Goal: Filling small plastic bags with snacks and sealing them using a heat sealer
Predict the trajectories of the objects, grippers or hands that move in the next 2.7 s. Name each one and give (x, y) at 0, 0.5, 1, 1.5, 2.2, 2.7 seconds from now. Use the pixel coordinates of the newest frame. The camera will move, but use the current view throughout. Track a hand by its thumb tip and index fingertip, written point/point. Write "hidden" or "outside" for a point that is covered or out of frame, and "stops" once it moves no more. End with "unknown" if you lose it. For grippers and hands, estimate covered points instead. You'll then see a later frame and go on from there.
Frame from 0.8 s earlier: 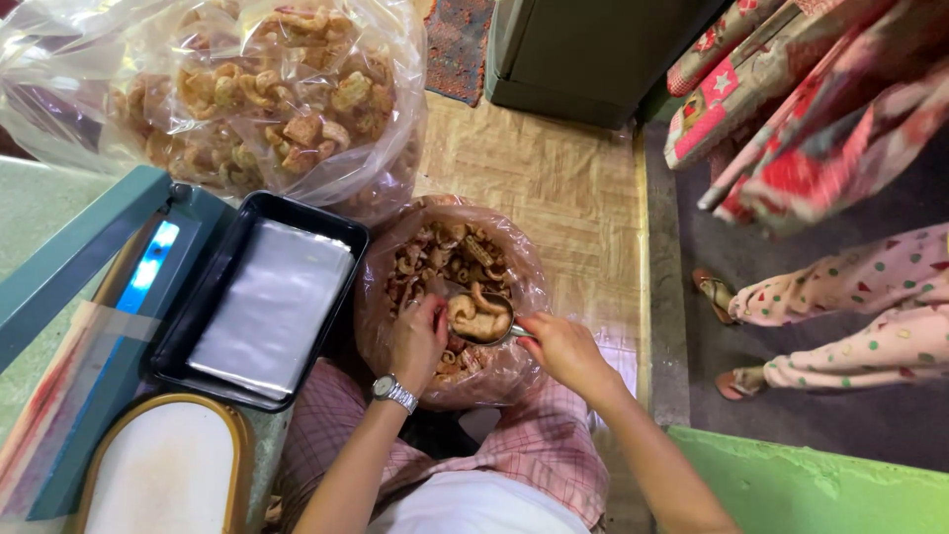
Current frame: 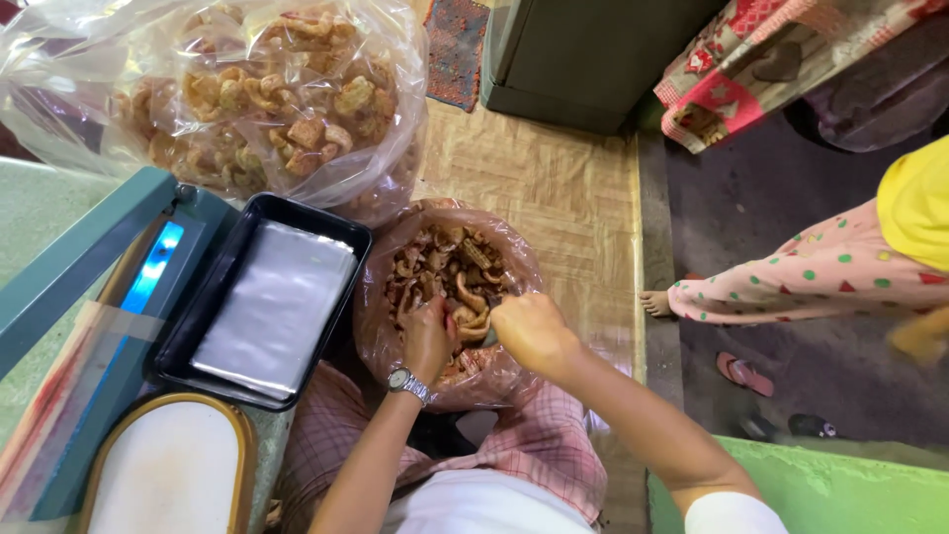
metal scoop: (488, 328) (490, 326) (502, 326) (519, 309) (457, 369) (457, 369)
small clear plastic snack bag: (464, 325) (468, 319) (474, 320) (442, 320) (442, 334) (451, 337)
left hand: (449, 319)/(449, 314) (453, 318)/(453, 313) (458, 320)/(459, 315) (420, 316)/(423, 311) (430, 321)/(435, 316) (454, 326)/(455, 320)
right hand: (513, 319)/(510, 326) (518, 318)/(517, 324) (526, 320)/(526, 332) (545, 329)/(551, 325) (469, 329)/(465, 325) (458, 350)/(460, 344)

